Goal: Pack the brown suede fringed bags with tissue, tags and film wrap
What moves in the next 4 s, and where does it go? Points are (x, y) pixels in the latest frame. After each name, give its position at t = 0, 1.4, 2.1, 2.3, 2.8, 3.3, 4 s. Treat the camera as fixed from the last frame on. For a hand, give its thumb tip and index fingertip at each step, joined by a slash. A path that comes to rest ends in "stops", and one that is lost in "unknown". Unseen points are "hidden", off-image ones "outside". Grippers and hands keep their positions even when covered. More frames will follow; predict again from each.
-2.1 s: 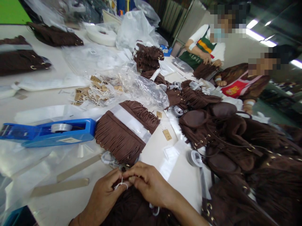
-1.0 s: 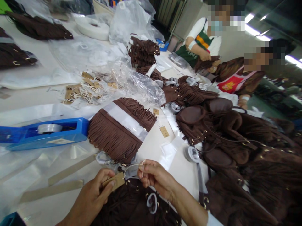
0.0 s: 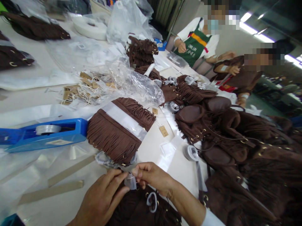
brown suede fringed bag: (142, 208) outside (178, 216) (180, 215) (163, 198) (166, 198) (170, 197)
left hand: (124, 190)/(127, 176) (121, 195)/(130, 179) (139, 197)/(141, 200) unknown
right hand: (132, 171)/(136, 179) (163, 189)/(157, 187) (162, 193)/(156, 190) (161, 189)/(154, 187) (145, 179)/(137, 181) (87, 173)/(91, 175) (146, 173)/(144, 165)

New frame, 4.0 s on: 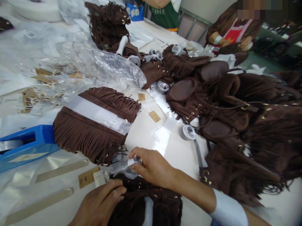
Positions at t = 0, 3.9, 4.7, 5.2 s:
brown suede fringed bag: (144, 204) hidden (159, 214) (165, 215)
coiled strap wrapped in film: hidden (203, 220) (176, 185) (169, 183)
right hand: (134, 168)/(131, 160) outside/(212, 215) (182, 178)/(175, 168) (173, 190)/(165, 182)

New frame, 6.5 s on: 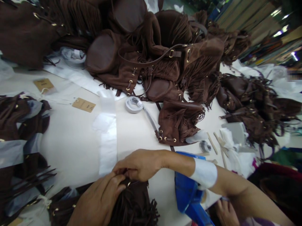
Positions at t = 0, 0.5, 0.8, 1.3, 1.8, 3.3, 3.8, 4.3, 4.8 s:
brown suede fringed bag: (125, 206) (115, 211) outside outside (96, 220) outside (101, 218) (98, 225) outside
left hand: (122, 192)/(126, 183) (106, 194)/(109, 178) outside outside/(44, 216) (56, 213)/(54, 193) outside outside outside outside
right hand: (130, 178)/(115, 178) (127, 197)/(111, 179) (131, 192)/(133, 162) (136, 212)/(148, 173) (135, 194)/(146, 168) outside (141, 219)/(134, 215) (144, 221)/(135, 213) outside

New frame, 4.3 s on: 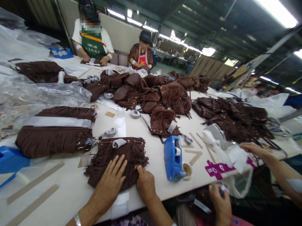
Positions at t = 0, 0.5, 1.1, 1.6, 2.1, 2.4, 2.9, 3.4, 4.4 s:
left hand: (125, 175)/(129, 162) (123, 177)/(127, 164) (122, 177)/(127, 164) (123, 177)/(128, 163) (123, 178)/(128, 164) (123, 178)/(128, 164) (124, 179)/(127, 164) (98, 163)/(99, 152) (119, 178)/(121, 160)
right hand: (142, 176)/(136, 169) (133, 159)/(129, 153) (146, 148)/(145, 142) (152, 171)/(147, 168) (138, 175)/(136, 171) (147, 172)/(144, 170) (130, 166)/(128, 154) (124, 162)/(125, 150) (141, 166)/(136, 157)

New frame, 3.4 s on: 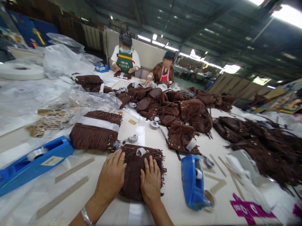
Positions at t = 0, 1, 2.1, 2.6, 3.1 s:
left hand: (124, 166)/(125, 156) (138, 185)/(141, 167) (122, 189)/(129, 182) (119, 187)/(129, 174) (121, 185)/(132, 171)
right hand: (144, 170)/(145, 159) (161, 179)/(156, 168) (141, 198)/(140, 190) (146, 187)/(143, 186) (138, 192)/(131, 181)

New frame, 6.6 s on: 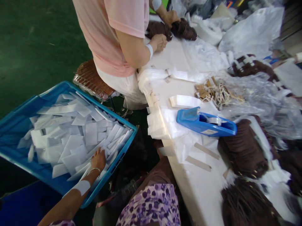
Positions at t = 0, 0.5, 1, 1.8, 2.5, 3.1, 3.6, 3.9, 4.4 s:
brown suede fringed bag: (248, 206) (248, 206) (248, 206) outside outside outside outside outside outside
white foam sheet: hidden hidden (146, 169) outside outside outside outside outside outside
left hand: (109, 155)/(107, 150) (94, 147)/(91, 145) (140, 157)/(136, 151) outside outside outside outside outside outside

